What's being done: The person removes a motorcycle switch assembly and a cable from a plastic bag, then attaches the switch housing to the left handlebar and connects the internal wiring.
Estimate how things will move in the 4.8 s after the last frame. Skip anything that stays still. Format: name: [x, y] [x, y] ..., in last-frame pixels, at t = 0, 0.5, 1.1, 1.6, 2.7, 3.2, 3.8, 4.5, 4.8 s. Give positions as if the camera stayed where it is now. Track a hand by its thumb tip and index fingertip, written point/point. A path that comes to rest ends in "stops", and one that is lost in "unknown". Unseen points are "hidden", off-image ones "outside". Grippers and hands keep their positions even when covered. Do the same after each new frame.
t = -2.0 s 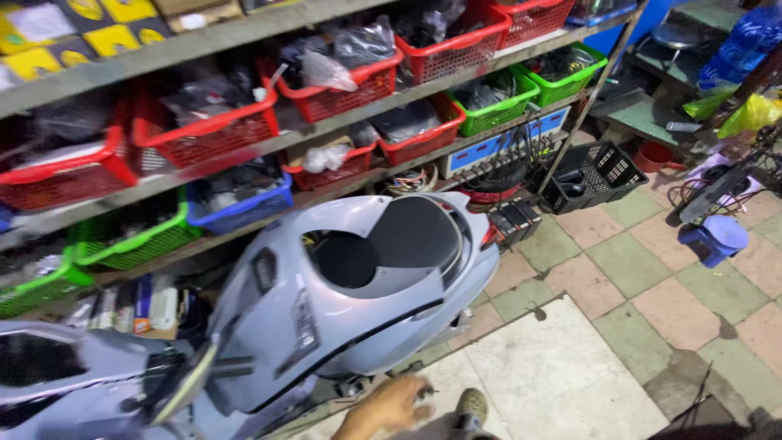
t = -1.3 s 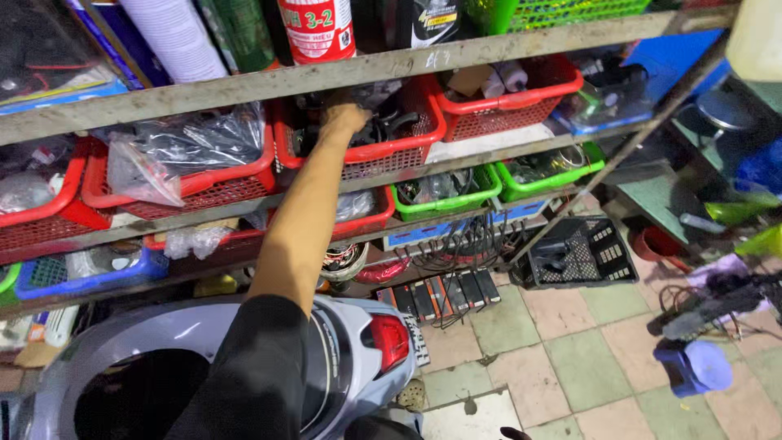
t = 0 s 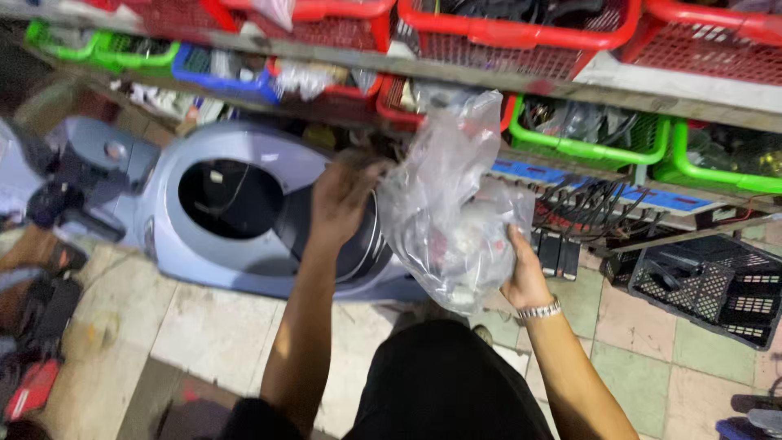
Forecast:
large clear plastic bag of parts: [452, 214] [432, 226] [457, 226] [462, 225] [489, 220] [495, 219] [511, 229] [540, 272] [519, 274]
left hand: [381, 171]/[378, 162] [432, 231]/[432, 224] [449, 230]/[444, 216] [454, 240]/[447, 218] [439, 274]/[461, 231] [467, 252]/[458, 223] [473, 292]/[479, 246] [423, 240]/[437, 209] [470, 270]/[502, 245]
right hand: [508, 230]/[486, 221] [520, 253]/[533, 227] [540, 282]/[530, 263] [512, 282]/[511, 255] [564, 275]/[541, 245] [549, 281]/[540, 249] [575, 300]/[574, 263] [636, 298]/[625, 266] [606, 282]/[593, 270]

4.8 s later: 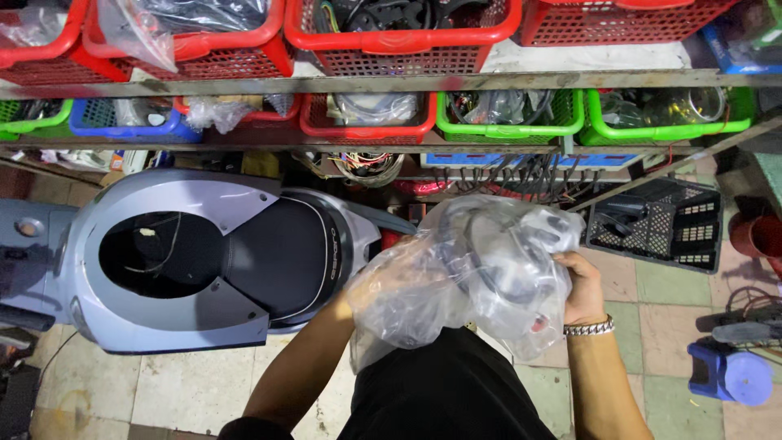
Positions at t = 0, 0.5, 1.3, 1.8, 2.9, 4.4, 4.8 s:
large clear plastic bag of parts: [477, 271] [471, 269] [471, 273] [514, 285] [433, 7] hidden hidden
silver switch assembly with black cable and red connector: hidden hidden [436, 304] [343, 229] [331, 322] outside outside
small clear plastic wrapper: hidden hidden hidden [344, 222] [334, 328] outside outside
left hand: [422, 286]/[449, 253] [393, 270]/[410, 237] [404, 295]/[425, 277] [313, 227]/[319, 232] [292, 318]/[306, 303] outside outside
right hand: [562, 259]/[548, 249] [561, 248]/[544, 239] [563, 255]/[557, 247] [614, 294]/[593, 262] outside [257, 434]/[251, 420] outside

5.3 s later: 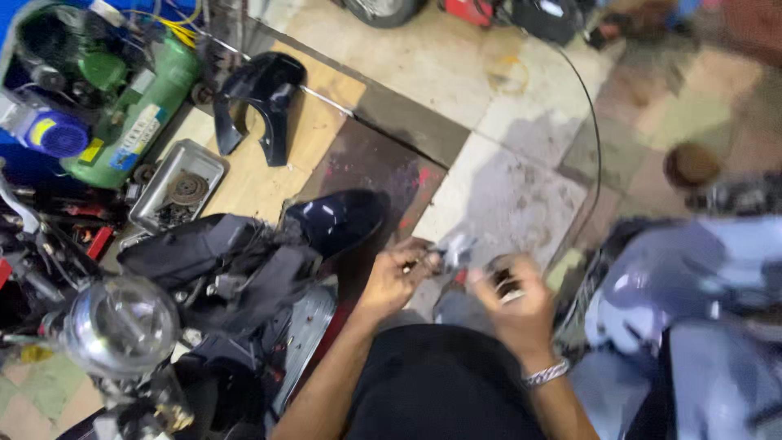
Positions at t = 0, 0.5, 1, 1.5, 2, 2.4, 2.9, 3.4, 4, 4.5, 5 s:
silver switch assembly with black cable and red connector: [452, 254] [413, 103] outside outside outside outside outside outside outside [197, 66] [90, 116]
small clear plastic wrapper: [457, 249] [420, 130] [410, 30] outside outside outside outside outside hidden hidden hidden
left hand: [435, 262]/[436, 265] [394, 99]/[393, 107] outside outside outside outside outside outside outside [203, 94]/[208, 93] [156, 145]/[166, 143]
right hand: [474, 272]/[493, 265] [436, 109]/[450, 121] outside/[422, 0] outside outside outside outside outside outside outside outside

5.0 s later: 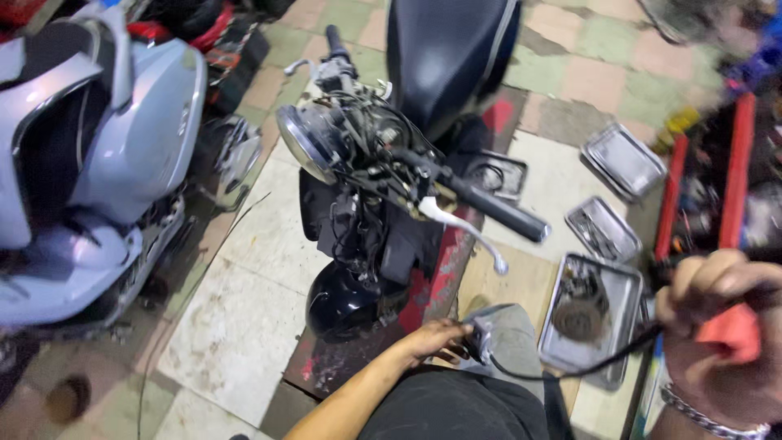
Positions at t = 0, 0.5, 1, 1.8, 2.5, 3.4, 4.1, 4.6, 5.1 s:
silver switch assembly with black cable and red connector: [480, 335] [561, 123] [469, 88] [440, 78] [415, 70] [403, 89] [399, 91] hidden hidden
left hand: [469, 328]/[472, 335] [424, 254]/[417, 246] [408, 73]/[390, 60] [353, 86]/[350, 89] [400, 162]/[397, 167] [391, 143]/[389, 148] stops
right hand: [760, 338]/[714, 301] [563, 104]/[544, 104] [471, 66]/[463, 68] [391, 109]/[385, 107] [393, 70]/[391, 71] [399, 93]/[390, 89] [398, 97]/[391, 96] [400, 110]/[398, 110] [394, 110]/[391, 108]

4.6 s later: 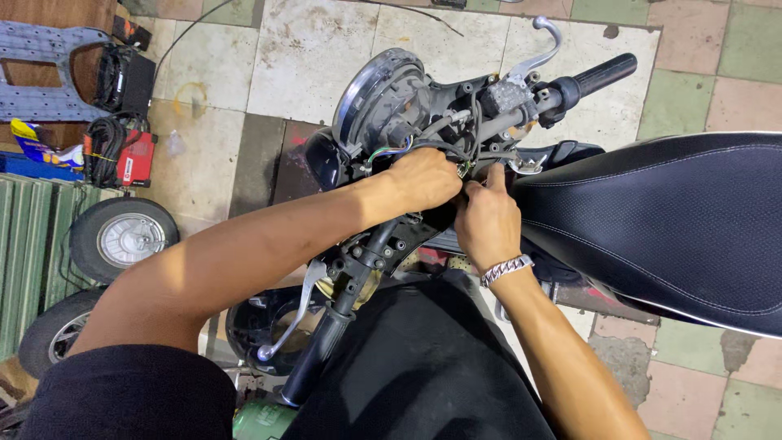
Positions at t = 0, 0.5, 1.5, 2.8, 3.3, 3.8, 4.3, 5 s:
silver switch assembly with black cable and red connector: hidden hidden [464, 247] hidden hidden hidden hidden [514, 229]
left hand: [442, 190]/[435, 187] [440, 187]/[436, 185] [442, 192]/[438, 190] [439, 189]/[435, 187] [440, 196]/[436, 195] [440, 198]/[439, 194] [434, 200]/[438, 197] [435, 207]/[431, 200]
right hand: [464, 202]/[466, 198] [460, 195]/[465, 189] [455, 201]/[465, 191] [469, 202]/[468, 192] [460, 200]/[463, 187] [460, 200]/[465, 189] [459, 200]/[459, 187] [476, 222]/[474, 222]

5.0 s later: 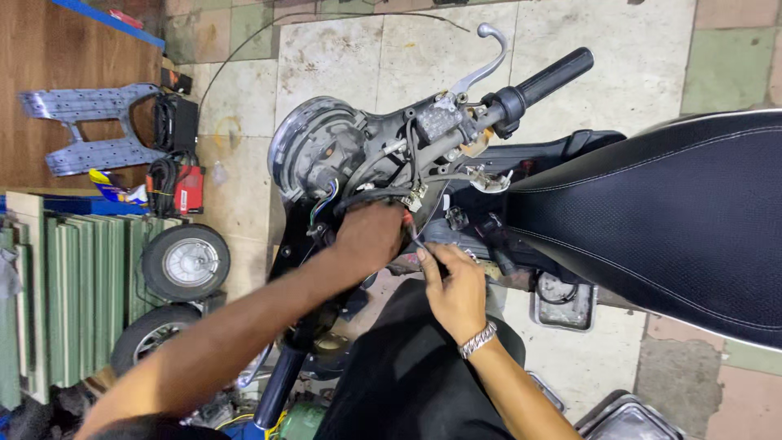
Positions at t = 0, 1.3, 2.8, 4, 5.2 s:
silver switch assembly with black cable and red connector: [462, 254] [491, 223] [483, 225] [471, 428] [466, 410]
left hand: [397, 232]/[394, 226] [396, 246]/[398, 231] [404, 234]/[397, 218] [450, 417]/[462, 394] [439, 394]/[454, 368]
right hand: [420, 251]/[423, 249] [412, 244]/[420, 245] [433, 257]/[440, 248] outside/[487, 397] outside/[482, 388]

